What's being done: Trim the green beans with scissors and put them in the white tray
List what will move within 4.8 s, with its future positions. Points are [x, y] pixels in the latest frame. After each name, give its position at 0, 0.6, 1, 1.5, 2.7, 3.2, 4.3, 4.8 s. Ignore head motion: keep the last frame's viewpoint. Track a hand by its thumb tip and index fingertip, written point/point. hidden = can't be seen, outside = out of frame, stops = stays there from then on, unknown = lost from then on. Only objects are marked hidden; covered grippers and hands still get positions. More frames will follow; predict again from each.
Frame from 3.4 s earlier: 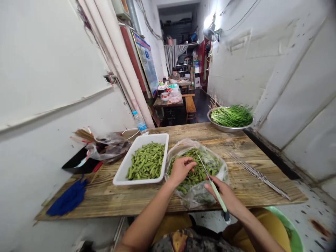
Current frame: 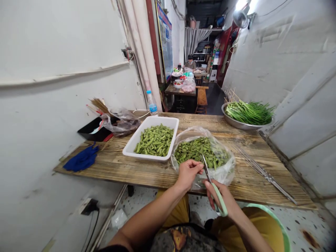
scissors with pale green handles: [212, 184] [216, 186] [218, 183] [217, 178] [220, 182] [220, 182] [217, 178] [214, 178]
green bean pod: hidden hidden [199, 150] [204, 162] hidden hidden hidden hidden
green bean pod: hidden hidden hidden hidden hidden [201, 151] [204, 157] hidden
right hand: [204, 182]/[205, 191] [211, 185]/[207, 185] [212, 182]/[208, 181] [209, 178]/[207, 179] [216, 181]/[211, 180] [213, 179]/[209, 180] [212, 175]/[210, 185] [209, 178]/[207, 180]

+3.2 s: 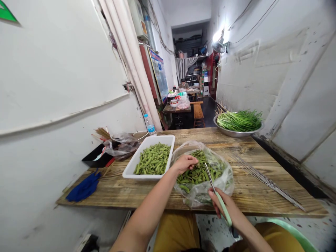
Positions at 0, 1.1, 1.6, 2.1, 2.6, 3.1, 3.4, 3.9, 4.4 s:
scissors with pale green handles: [216, 193] [209, 188] [209, 189] [212, 193] [215, 198] [211, 195] [214, 194] [229, 196] [229, 200]
left hand: [200, 160]/[197, 162] [198, 164]/[195, 166] [177, 156]/[177, 158] [181, 168]/[186, 161] [186, 175]/[186, 162] [183, 171]/[185, 161] [192, 163]/[195, 155] [206, 175]/[208, 165] [212, 168]/[214, 169]

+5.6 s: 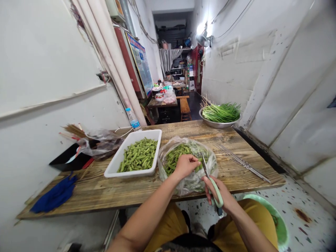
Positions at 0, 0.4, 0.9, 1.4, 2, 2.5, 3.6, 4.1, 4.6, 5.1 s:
scissors with pale green handles: [209, 178] [208, 179] [207, 179] [205, 181] [204, 184] [203, 179] [205, 179] [204, 177] [205, 179] [206, 179]
green bean pod: hidden hidden hidden hidden hidden [188, 164] [194, 163] [195, 163] hidden hidden
left hand: [200, 162]/[199, 163] [198, 161]/[194, 161] [199, 159]/[191, 162] [178, 154]/[178, 154] [182, 158]/[181, 157] [191, 163]/[191, 162] [197, 159]/[190, 163] [197, 159]/[191, 164] [182, 150]/[182, 148] [187, 154]/[187, 154]
right hand: [203, 177]/[204, 185] [200, 179]/[204, 186] [202, 178]/[202, 188] [202, 179]/[199, 187] [199, 184]/[199, 191] [196, 179]/[197, 184] [201, 178]/[201, 188] [199, 177]/[200, 187] [201, 179]/[198, 182] [201, 179]/[202, 188]

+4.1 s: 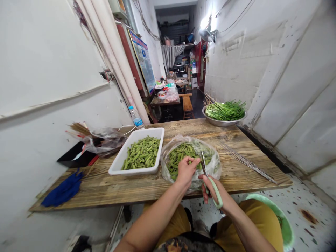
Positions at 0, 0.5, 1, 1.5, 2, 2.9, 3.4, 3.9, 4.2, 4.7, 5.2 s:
scissors with pale green handles: [207, 177] [208, 178] [210, 179] [209, 179] [208, 178] [207, 176] [207, 176] [208, 179] [206, 178] [206, 181] [214, 180]
green bean pod: hidden hidden hidden [197, 159] [196, 160] [193, 161] [197, 164] [163, 148] hidden hidden hidden
left hand: [200, 158]/[194, 163] [184, 148]/[184, 147] [190, 153]/[190, 153] [199, 159]/[198, 159] [199, 163]/[199, 160] [197, 156]/[190, 158] [199, 160]/[193, 162] [164, 149]/[162, 148] [180, 155]/[179, 152] [199, 163]/[200, 159] [203, 165]/[204, 163]
right hand: [202, 176]/[203, 186] [204, 179]/[201, 181] [204, 179]/[205, 188] [203, 178]/[202, 180] [201, 180]/[204, 185] [204, 175]/[202, 186] [203, 175]/[202, 185] [204, 179]/[203, 184] [203, 179]/[203, 190] [202, 181]/[202, 187] [209, 178]/[209, 189]

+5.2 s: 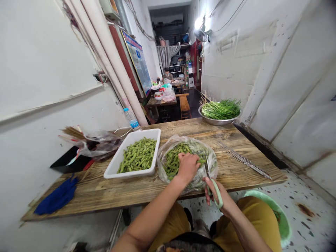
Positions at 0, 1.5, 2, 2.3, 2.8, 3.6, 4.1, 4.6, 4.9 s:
scissors with pale green handles: [210, 178] [205, 177] stops
green bean pod: hidden [193, 161] [194, 162] [176, 152] hidden hidden hidden hidden hidden
left hand: [200, 164]/[201, 162] [196, 158]/[190, 157] [196, 159]/[191, 157] [178, 149]/[177, 149] [193, 158]/[188, 158] [191, 161]/[193, 162] [193, 164]/[192, 166] [190, 157]/[190, 162] [196, 165]/[196, 169]
right hand: [206, 178]/[206, 188] [201, 177]/[201, 187] [200, 178]/[202, 188] [203, 177]/[200, 180] [203, 177]/[202, 185] [197, 181]/[197, 178] [197, 182]/[197, 182] [199, 178]/[197, 179] [199, 179]/[196, 179]

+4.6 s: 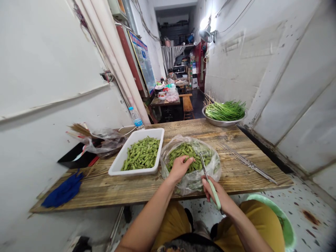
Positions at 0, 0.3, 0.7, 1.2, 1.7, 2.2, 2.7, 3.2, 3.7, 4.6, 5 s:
green bean pod: [191, 160] [194, 165] [193, 165] [179, 162] hidden hidden hidden hidden hidden hidden hidden
green bean pod: hidden hidden hidden hidden hidden [191, 170] [194, 168] [193, 166] [192, 166] [191, 163] [183, 156]
left hand: [194, 158]/[193, 162] [199, 166]/[199, 170] [199, 166]/[196, 175] [183, 157]/[183, 157] [183, 162]/[186, 162] [194, 172]/[193, 170] [198, 169]/[197, 170] [197, 169]/[197, 171] [196, 169]/[196, 172] [199, 161]/[195, 163] [189, 155]/[190, 157]
right hand: [202, 180]/[200, 180] [203, 180]/[199, 180] [203, 181]/[199, 182] [205, 179]/[202, 181] [205, 181]/[204, 187] [204, 183]/[202, 186] [203, 186]/[201, 186] [201, 184]/[201, 190] [202, 182]/[202, 195] [199, 181]/[198, 187] [207, 182]/[203, 187]

